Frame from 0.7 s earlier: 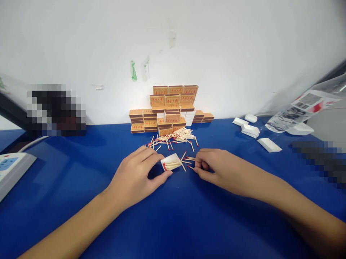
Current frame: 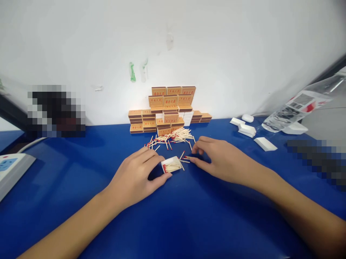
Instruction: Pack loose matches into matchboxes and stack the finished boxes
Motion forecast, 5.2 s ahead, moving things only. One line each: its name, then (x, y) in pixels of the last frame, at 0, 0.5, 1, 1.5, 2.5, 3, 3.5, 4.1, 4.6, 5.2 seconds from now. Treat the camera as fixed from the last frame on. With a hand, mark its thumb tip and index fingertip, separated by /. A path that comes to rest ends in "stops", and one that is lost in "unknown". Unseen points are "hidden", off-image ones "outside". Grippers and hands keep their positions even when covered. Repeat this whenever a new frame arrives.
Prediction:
white matchbox tray: (171, 165) (172, 166) (172, 165) (172, 166) (167, 162) (166, 158) (172, 165) (169, 160) (172, 162) (172, 165)
red-tipped match: (189, 158) (189, 157) (189, 157) (180, 158) hidden hidden hidden hidden hidden hidden
red-tipped match: (185, 161) (185, 161) (185, 161) (184, 161) (181, 160) (180, 159) (176, 158) hidden hidden hidden
left hand: (169, 172)/(166, 164) (170, 173)/(167, 164) (170, 173)/(167, 164) (170, 174)/(166, 165) (165, 167)/(162, 160) (165, 164)/(160, 158) (170, 172)/(166, 164) (166, 166)/(163, 160) (170, 171)/(167, 163) (169, 172)/(166, 164)
right hand: (194, 156)/(196, 156) (193, 156)/(195, 160) (192, 153)/(194, 152) (187, 159)/(189, 161) (189, 156)/(189, 160) (185, 158)/(186, 158) (184, 159)/(184, 162) (185, 154)/(186, 156) (187, 146)/(188, 150) (185, 153)/(188, 156)

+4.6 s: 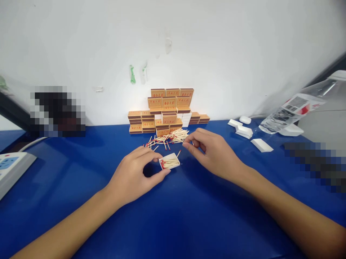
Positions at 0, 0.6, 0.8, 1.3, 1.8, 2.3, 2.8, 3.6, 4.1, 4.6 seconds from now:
white matchbox tray: (169, 162) (168, 165) (172, 169) (171, 171) (170, 172) (169, 172) (172, 173) (167, 173) (168, 172) (169, 170)
red-tipped match: (178, 155) (179, 152) (173, 166) hidden hidden hidden hidden hidden hidden hidden
red-tipped match: hidden hidden hidden hidden hidden hidden hidden (168, 149) (174, 160) (175, 157)
left hand: (167, 170)/(164, 162) (166, 171)/(163, 163) (170, 175)/(166, 167) (169, 177)/(167, 169) (169, 178)/(167, 170) (169, 179)/(166, 173) (168, 179)/(166, 172) (164, 178)/(160, 172) (165, 178)/(162, 171) (165, 175)/(162, 169)
right hand: (183, 146)/(184, 150) (182, 153)/(185, 156) (174, 162)/(176, 164) (174, 168)/(174, 170) (173, 171)/(173, 173) (172, 172)/(171, 176) (174, 160)/(174, 164) (170, 147)/(169, 149) (175, 161)/(176, 164) (179, 155)/(181, 158)

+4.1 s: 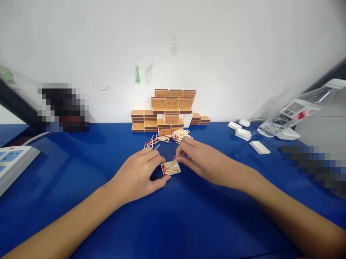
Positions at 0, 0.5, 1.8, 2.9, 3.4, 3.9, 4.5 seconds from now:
left hand: (168, 174)/(165, 167) (167, 172)/(165, 166) (169, 168)/(167, 164) (173, 175)/(172, 169) (172, 175)/(172, 169) (172, 173)/(170, 167) (171, 172)/(169, 166)
right hand: (177, 158)/(179, 161) (181, 153)/(183, 156) (180, 159)/(179, 161) (182, 163)/(182, 166) (183, 166)/(182, 167) (188, 142)/(190, 145) (183, 142)/(188, 144)

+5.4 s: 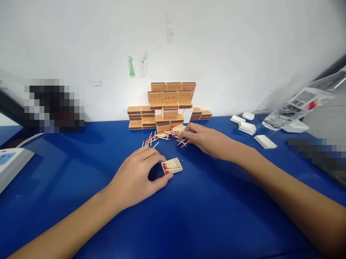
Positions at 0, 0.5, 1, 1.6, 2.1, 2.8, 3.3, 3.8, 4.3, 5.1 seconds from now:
few red-tipped matches: (182, 143) (182, 147) (177, 155) (174, 162) hidden hidden hidden hidden hidden hidden
right hand: (189, 139)/(178, 140) (186, 144)/(188, 147) (181, 157)/(184, 159) (181, 156)/(178, 157) (183, 155)/(184, 158) (182, 150)/(173, 156) (174, 162)/(169, 164) (182, 159)/(181, 161) (179, 163)/(179, 165) (195, 143)/(199, 146)

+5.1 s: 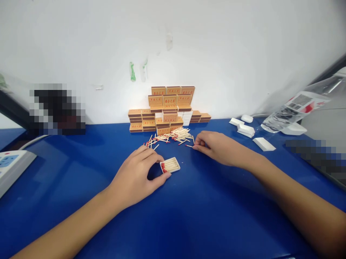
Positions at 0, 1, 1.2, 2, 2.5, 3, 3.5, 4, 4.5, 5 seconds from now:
white matchbox tray: (170, 165) (174, 171) (172, 169) (173, 170) (172, 168) (172, 170) (174, 171) (172, 170) stops
red-tipped match: (190, 147) (184, 147) (180, 153) hidden hidden hidden hidden hidden hidden hidden
red-tipped match: hidden hidden hidden hidden hidden hidden (181, 144) (180, 151) (171, 166) hidden
left hand: (169, 172)/(165, 166) (172, 178)/(168, 173) (170, 176)/(166, 171) (171, 177)/(167, 172) (170, 175)/(166, 169) (171, 176)/(166, 170) (173, 178)/(168, 172) (171, 177)/(167, 171) stops
right hand: (194, 146)/(199, 149) (188, 144)/(189, 147) (184, 151)/(185, 155) (185, 143)/(187, 147) (180, 159)/(179, 160) (178, 168)/(179, 172) (181, 146)/(184, 145) (185, 148)/(187, 153) (177, 164)/(176, 166) (181, 161)/(183, 164)

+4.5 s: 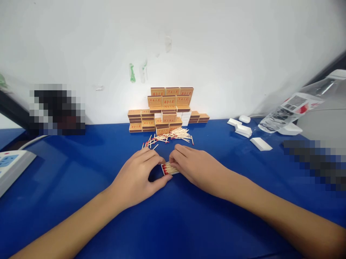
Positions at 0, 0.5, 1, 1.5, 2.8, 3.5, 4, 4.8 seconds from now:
red-tipped match: hidden hidden hidden hidden (187, 147) (172, 162) hidden hidden
right hand: (176, 163)/(175, 165) (180, 160)/(181, 163) (182, 151)/(181, 153) (180, 153)/(182, 157) (192, 146)/(195, 152) (180, 156)/(181, 158) (184, 150)/(186, 153) (182, 151)/(182, 153)

